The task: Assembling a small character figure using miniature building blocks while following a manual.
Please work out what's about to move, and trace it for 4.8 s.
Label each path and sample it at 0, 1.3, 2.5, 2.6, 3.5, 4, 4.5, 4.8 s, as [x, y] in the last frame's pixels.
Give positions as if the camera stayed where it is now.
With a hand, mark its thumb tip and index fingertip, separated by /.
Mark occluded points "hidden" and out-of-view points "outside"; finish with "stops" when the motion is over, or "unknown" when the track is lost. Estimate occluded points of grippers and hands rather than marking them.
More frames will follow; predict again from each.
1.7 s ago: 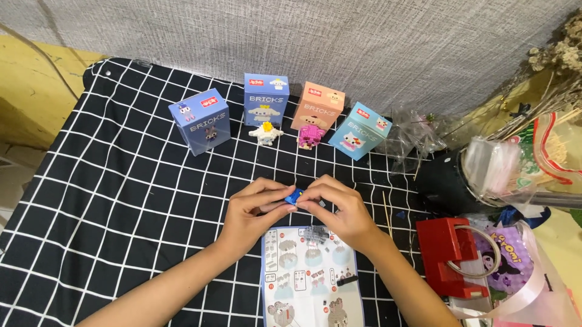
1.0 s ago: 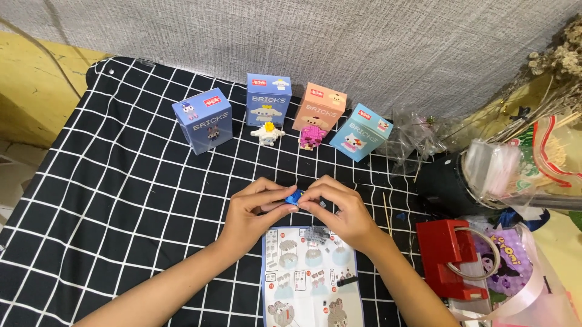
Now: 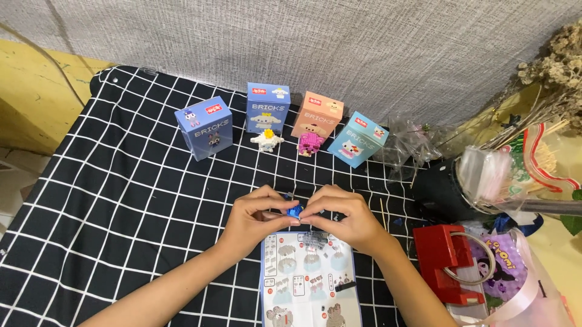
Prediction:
blue brick figure body: [295, 212] [300, 225] [301, 212] [300, 215] [300, 221] [304, 225] [302, 223] [301, 221]
left hand: [296, 224]/[296, 201] [299, 233]/[303, 217] [297, 222]/[299, 218] [296, 224]/[291, 224] [296, 230]/[287, 228] [302, 238]/[303, 220] [304, 237]/[298, 218] [301, 233]/[301, 213]
right hand: [302, 219]/[298, 218] [304, 235]/[305, 208] [306, 227]/[297, 202] [307, 228]/[296, 204] [309, 244]/[296, 209] [314, 238]/[299, 216] [317, 238]/[309, 224] [313, 235]/[309, 228]

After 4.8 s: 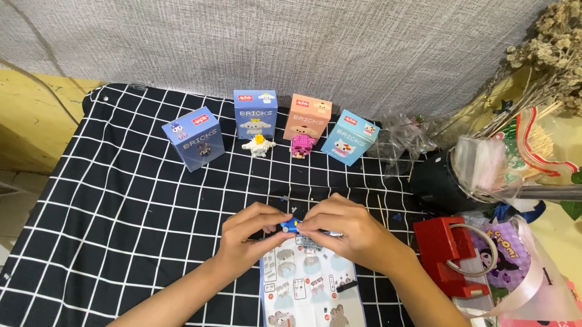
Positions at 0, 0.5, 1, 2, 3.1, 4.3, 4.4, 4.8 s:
blue brick figure body: [291, 225] [289, 214] [287, 210] [289, 216] [284, 213] [276, 206] stops
grey brick rabbit head: [309, 242] [309, 242] [314, 235] [326, 199] [329, 238] [333, 242] stops
left hand: [293, 237]/[290, 217] [291, 224]/[290, 208] [289, 222]/[281, 192] [288, 227]/[286, 199] [285, 223]/[283, 198] [280, 217]/[276, 192] stops
right hand: [303, 238]/[298, 231] [310, 233]/[303, 215] [316, 249]/[306, 223] [339, 200]/[322, 173] [339, 248]/[320, 230] [342, 255]/[325, 227] stops

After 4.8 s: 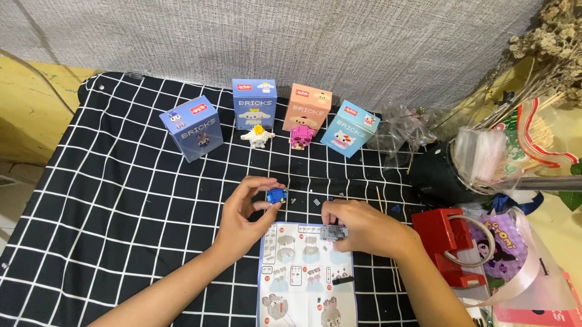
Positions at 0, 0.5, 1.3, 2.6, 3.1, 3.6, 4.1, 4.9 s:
blue brick figure body: [276, 195] [280, 197] [278, 191] [295, 259] [296, 264] [294, 268] [293, 266] [296, 260]
grey brick rabbit head: [333, 233] [331, 230] [332, 215] [327, 217] [327, 217] [327, 217] [327, 217] [327, 224]
black brick separator tool: [343, 280] [343, 280] [343, 280] [344, 273] [322, 266] stops
left hand: [280, 207]/[276, 183] [285, 209]/[275, 180] [283, 202]/[281, 179] [294, 270]/[296, 254] [297, 276]/[297, 258] [297, 281]/[296, 262] [295, 275]/[294, 260] [324, 231]/[329, 224]
right hand: [342, 246]/[325, 218] [339, 243]/[326, 219] [333, 227]/[326, 203] [338, 266]/[336, 265] [335, 278]/[332, 281] [341, 270]/[337, 269] [347, 216]/[334, 208] [333, 225]/[329, 221]

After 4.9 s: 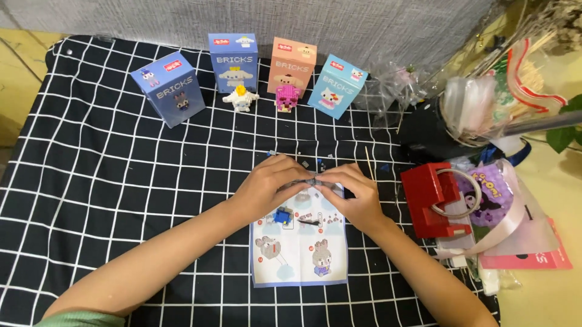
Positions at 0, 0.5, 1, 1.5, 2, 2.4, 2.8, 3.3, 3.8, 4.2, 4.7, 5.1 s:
blue brick figure body: [283, 216] [283, 216] [283, 216] [296, 195] [299, 187] [301, 185] [304, 191] [305, 192] [306, 193] [307, 192] [307, 188] [310, 187]
grey brick rabbit head: [314, 183] [308, 180] [327, 171] [322, 187] [328, 177] [328, 176] [325, 179] [323, 181] [323, 183] [323, 181] [320, 175] [318, 173]
left hand: [310, 187]/[314, 180] [306, 185]/[310, 180] [277, 241]/[285, 201] [294, 206]/[302, 191] [296, 199]/[306, 177] [298, 195]/[308, 169] [299, 202]/[300, 169] [301, 204]/[300, 170] [303, 205]/[302, 173] [303, 200]/[302, 174] [303, 193]/[303, 178] [308, 196]/[302, 179]
right hand: [319, 182]/[314, 178] [315, 185]/[312, 178] [335, 166]/[336, 154] [331, 180]/[332, 169] [341, 172]/[335, 166] [342, 172]/[334, 165] [340, 174]/[336, 167] [335, 177]/[333, 170] [334, 179]/[338, 169] [333, 178]/[334, 170] [327, 187]/[331, 161] [305, 212]/[323, 168]

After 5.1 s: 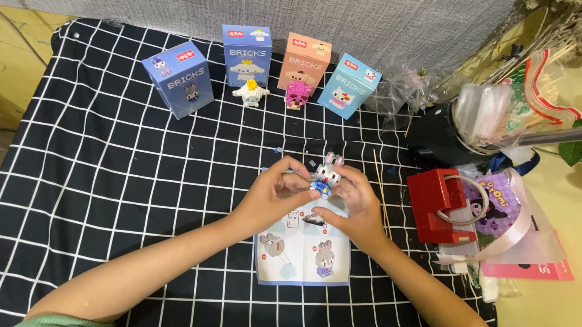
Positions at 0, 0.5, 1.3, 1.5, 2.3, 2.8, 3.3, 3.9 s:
blue brick figure body: [320, 188] [322, 200] [323, 212] [322, 214] [318, 210] [316, 210] [316, 215] [323, 208]
grey brick rabbit head: [327, 174] [329, 185] [328, 196] [326, 200] [323, 195] [320, 196] [320, 201] [324, 189]
left hand: [318, 197]/[313, 180] [320, 214]/[315, 168] [319, 219]/[328, 187] [317, 218]/[328, 190] [311, 215]/[321, 186] [311, 215]/[322, 187] [311, 218]/[323, 194] [315, 219]/[320, 181]
right hand: [313, 213]/[333, 169] [321, 209]/[334, 182] [320, 219]/[331, 193] [320, 220]/[330, 196] [320, 216]/[336, 189] [320, 215]/[328, 186] [320, 217]/[328, 192] [323, 216]/[339, 187]

